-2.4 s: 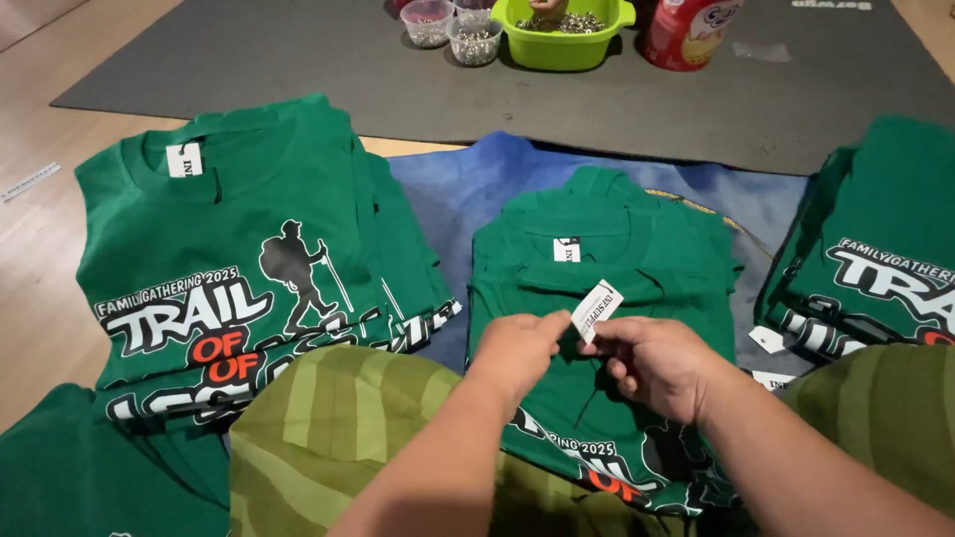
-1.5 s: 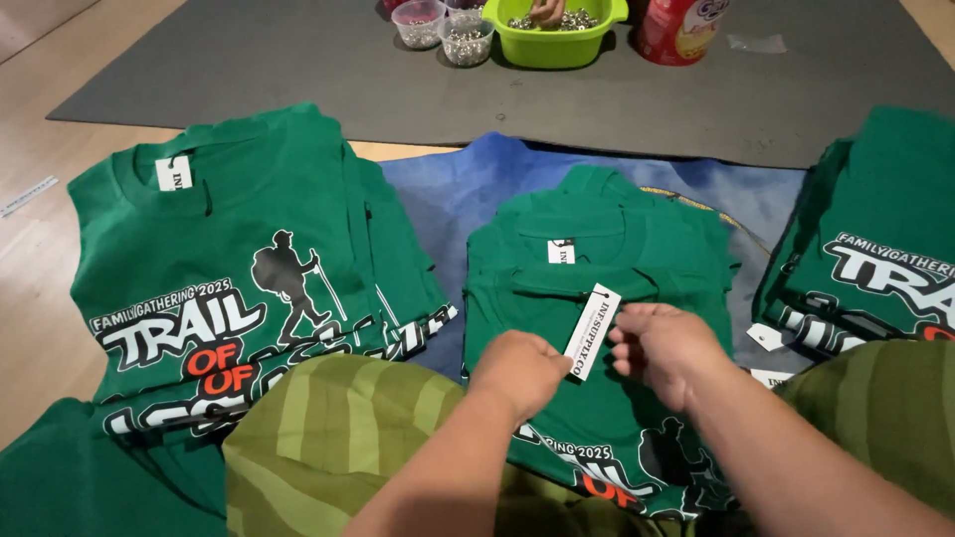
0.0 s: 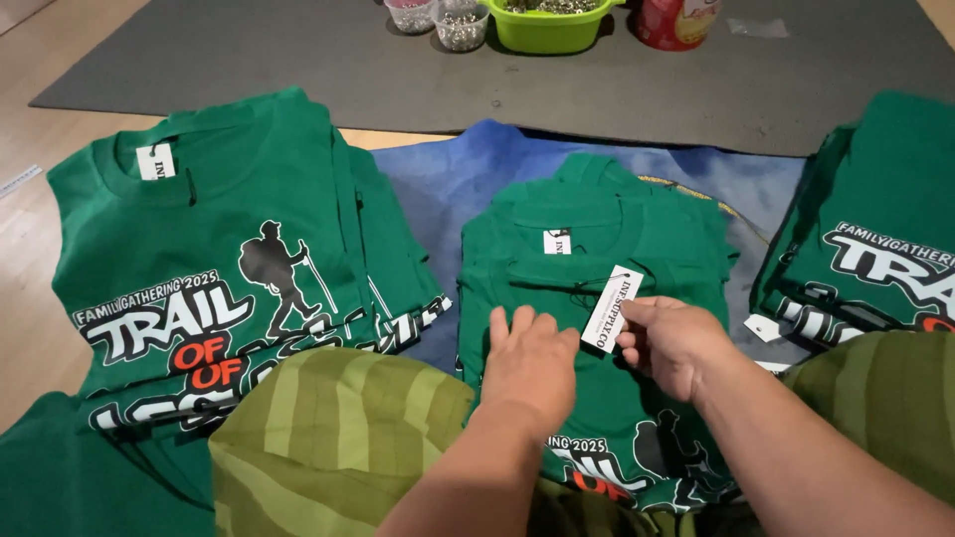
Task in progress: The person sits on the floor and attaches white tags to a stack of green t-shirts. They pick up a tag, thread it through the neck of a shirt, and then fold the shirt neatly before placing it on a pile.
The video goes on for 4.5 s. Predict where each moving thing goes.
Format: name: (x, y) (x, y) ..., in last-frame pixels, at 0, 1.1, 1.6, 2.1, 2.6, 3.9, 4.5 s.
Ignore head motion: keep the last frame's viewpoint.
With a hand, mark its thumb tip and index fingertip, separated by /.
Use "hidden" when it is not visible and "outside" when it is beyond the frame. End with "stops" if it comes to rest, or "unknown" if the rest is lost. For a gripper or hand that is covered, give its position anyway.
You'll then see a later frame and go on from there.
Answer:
white hang tag: (610, 309) (584, 315) (571, 315) (570, 315) (574, 314) hidden hidden
left hand: (547, 356)/(566, 350) (574, 357)/(571, 339) (566, 342)/(550, 325) (569, 341)/(552, 331) (559, 339)/(555, 348) (573, 314)/(563, 314) (580, 350)/(573, 333)
right hand: (618, 305)/(624, 310) (598, 337)/(599, 342) (596, 323)/(605, 301) (604, 318)/(606, 322) (628, 292)/(629, 296) (614, 356)/(616, 363) (594, 320)/(587, 319)

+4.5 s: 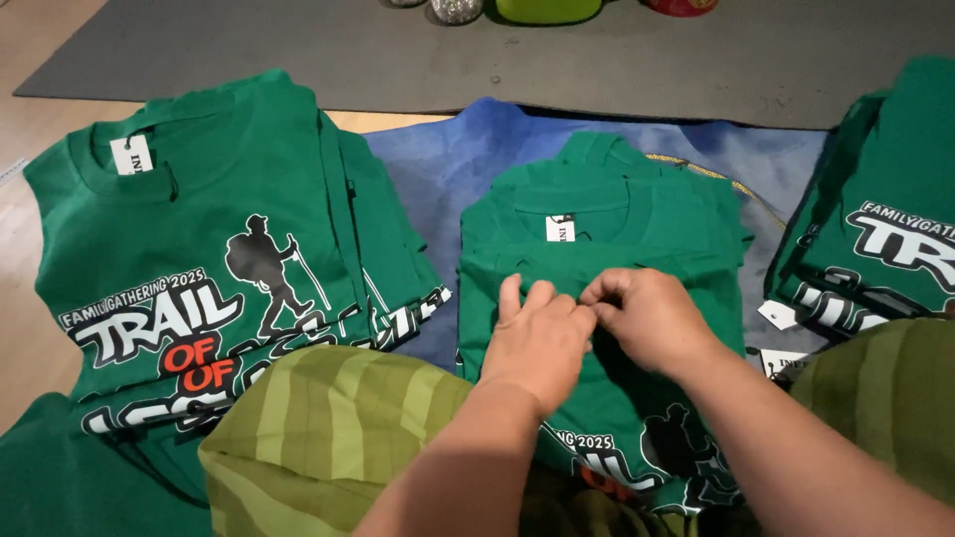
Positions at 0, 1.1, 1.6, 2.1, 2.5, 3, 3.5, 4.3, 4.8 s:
green printed t-shirt: (604, 388) (598, 391) (605, 390) (608, 387) (596, 385) (597, 367) (578, 363) (360, 392) outside
white hang tag: hidden (585, 323) (585, 323) (587, 320) (586, 316) (581, 297) (556, 272) hidden hidden
left hand: (584, 346)/(577, 328) (551, 321)/(563, 317) (514, 272)/(530, 246) (522, 301)/(501, 257) (475, 248)/(481, 263) (496, 316)/(491, 309) (502, 302)/(461, 282) (270, 331)/(250, 289) outside
right hand: (599, 314)/(592, 313) (651, 302)/(643, 287) (687, 291)/(668, 242) (685, 282)/(704, 283) (706, 275)/(709, 277) (672, 311)/(684, 292) (650, 319)/(666, 288) (355, 362)/(340, 276) outside

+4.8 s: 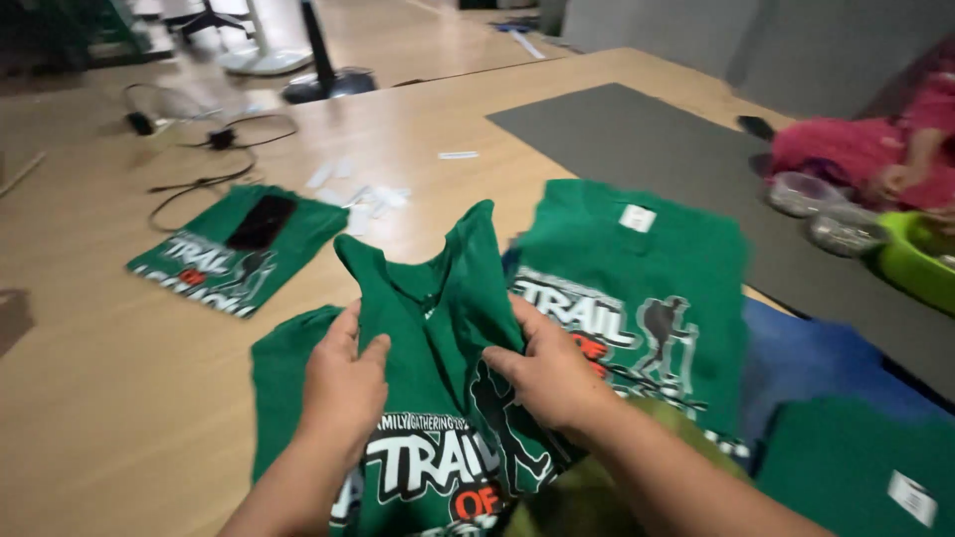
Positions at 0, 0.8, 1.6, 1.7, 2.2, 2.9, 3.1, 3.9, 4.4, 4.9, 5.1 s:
green printed t-shirt: (436, 395) (389, 430) (464, 364) stops
bunch of green printed t-shirts: (865, 477) (865, 477) (865, 477) (865, 477) (865, 477) (865, 477) (865, 477) outside outside outside outside
left hand: (381, 347)/(372, 301) (437, 445)/(382, 389) (529, 360)/(525, 310) (585, 351)/(587, 310) (847, 535)/(840, 497) (794, 525)/(766, 460) (787, 523)/(764, 465) (786, 527)/(775, 483) (793, 531)/(778, 488) (806, 533)/(789, 475) (839, 534)/(838, 487)
right hand: (495, 360)/(478, 301) (479, 486)/(460, 415) (536, 365)/(545, 322) (586, 368)/(594, 319) outside/(849, 498) outside/(920, 512) (925, 533)/outside outside outside outside outside

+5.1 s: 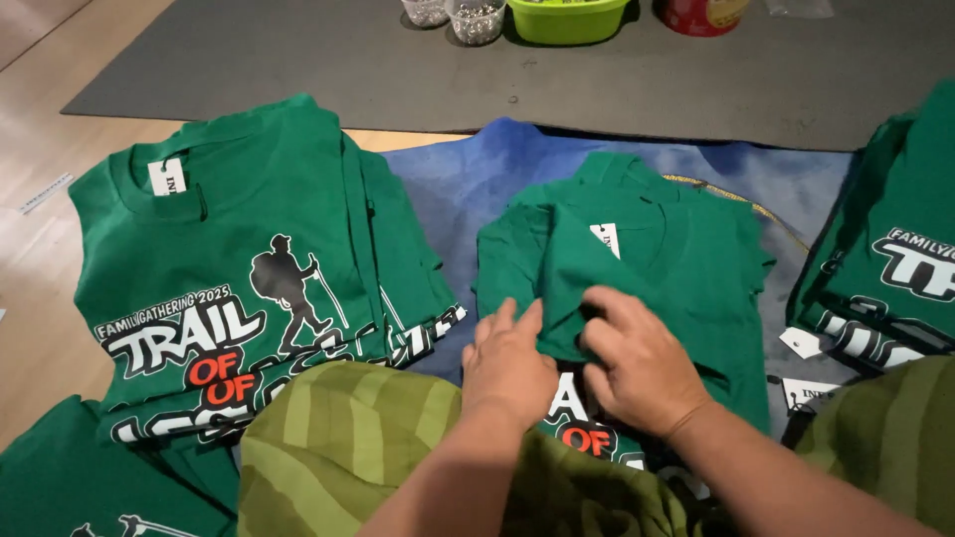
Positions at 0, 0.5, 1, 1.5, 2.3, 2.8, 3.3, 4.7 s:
left hand: (538, 358)/(533, 306) (537, 354)/(503, 312) (547, 363)/(520, 324) (559, 391)/(553, 343) (552, 375)/(527, 326) (533, 365)/(488, 310) (549, 369)/(520, 321) (542, 374)/(517, 360)
right hand: (595, 365)/(596, 349) (684, 291)/(737, 268) (692, 276)/(725, 276) (681, 314)/(670, 302) (737, 295)/(737, 286) (713, 316)/(731, 291) (697, 297)/(757, 250) (687, 316)/(755, 265)

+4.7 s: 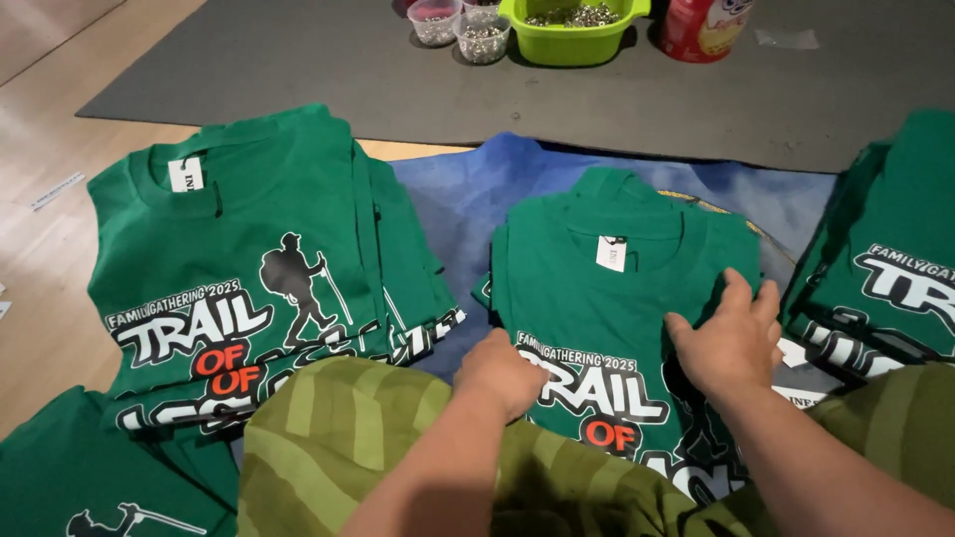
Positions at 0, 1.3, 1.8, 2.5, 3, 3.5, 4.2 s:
bunch of green printed t-shirts: (619, 351) (614, 354) (600, 387) (590, 407) (584, 391) stops
left hand: (537, 376)/(513, 362) (548, 344)/(492, 300) (513, 390)/(489, 336) (579, 361)/(577, 316) (548, 396)/(571, 328) (557, 394)/(567, 332) (555, 399)/(556, 328)
right hand: (675, 322)/(739, 275) (678, 329)/(751, 272) (653, 367)/(701, 299) (605, 365)/(591, 297) (576, 375)/(592, 308) (575, 332)/(569, 294) (567, 321)/(576, 287)

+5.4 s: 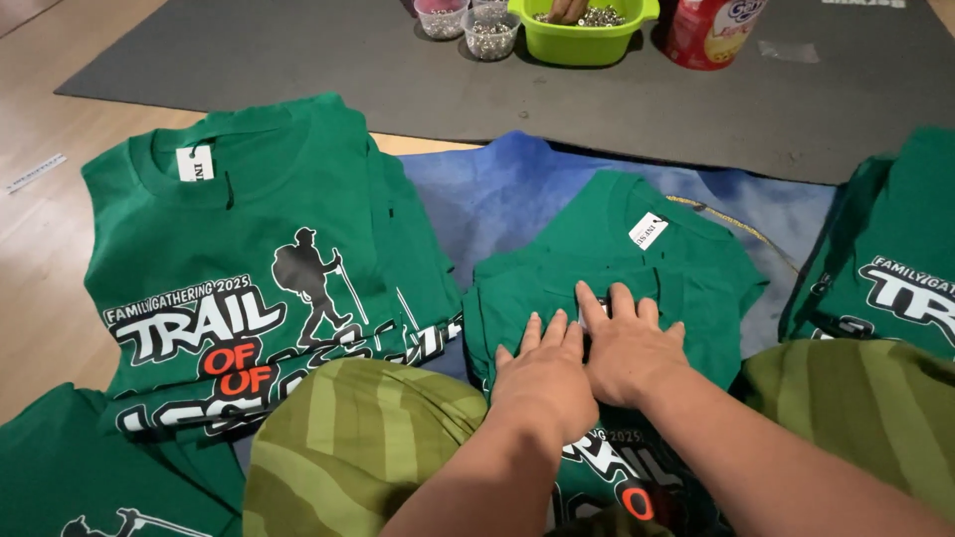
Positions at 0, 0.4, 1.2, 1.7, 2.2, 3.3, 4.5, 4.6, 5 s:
left hand: (565, 398)/(569, 329) (563, 397)/(573, 327) (571, 396)/(574, 327) (569, 396)/(573, 327) (572, 392)/(576, 326) (566, 382)/(573, 329) (585, 332)/(574, 308) (589, 337)/(578, 306) (590, 342)/(577, 313)
right hand: (566, 346)/(589, 288) (572, 334)/(587, 287) (573, 346)/(590, 287) (577, 341)/(596, 288) (580, 363)/(621, 288) (632, 327)/(625, 305) (605, 337)/(608, 308) stops

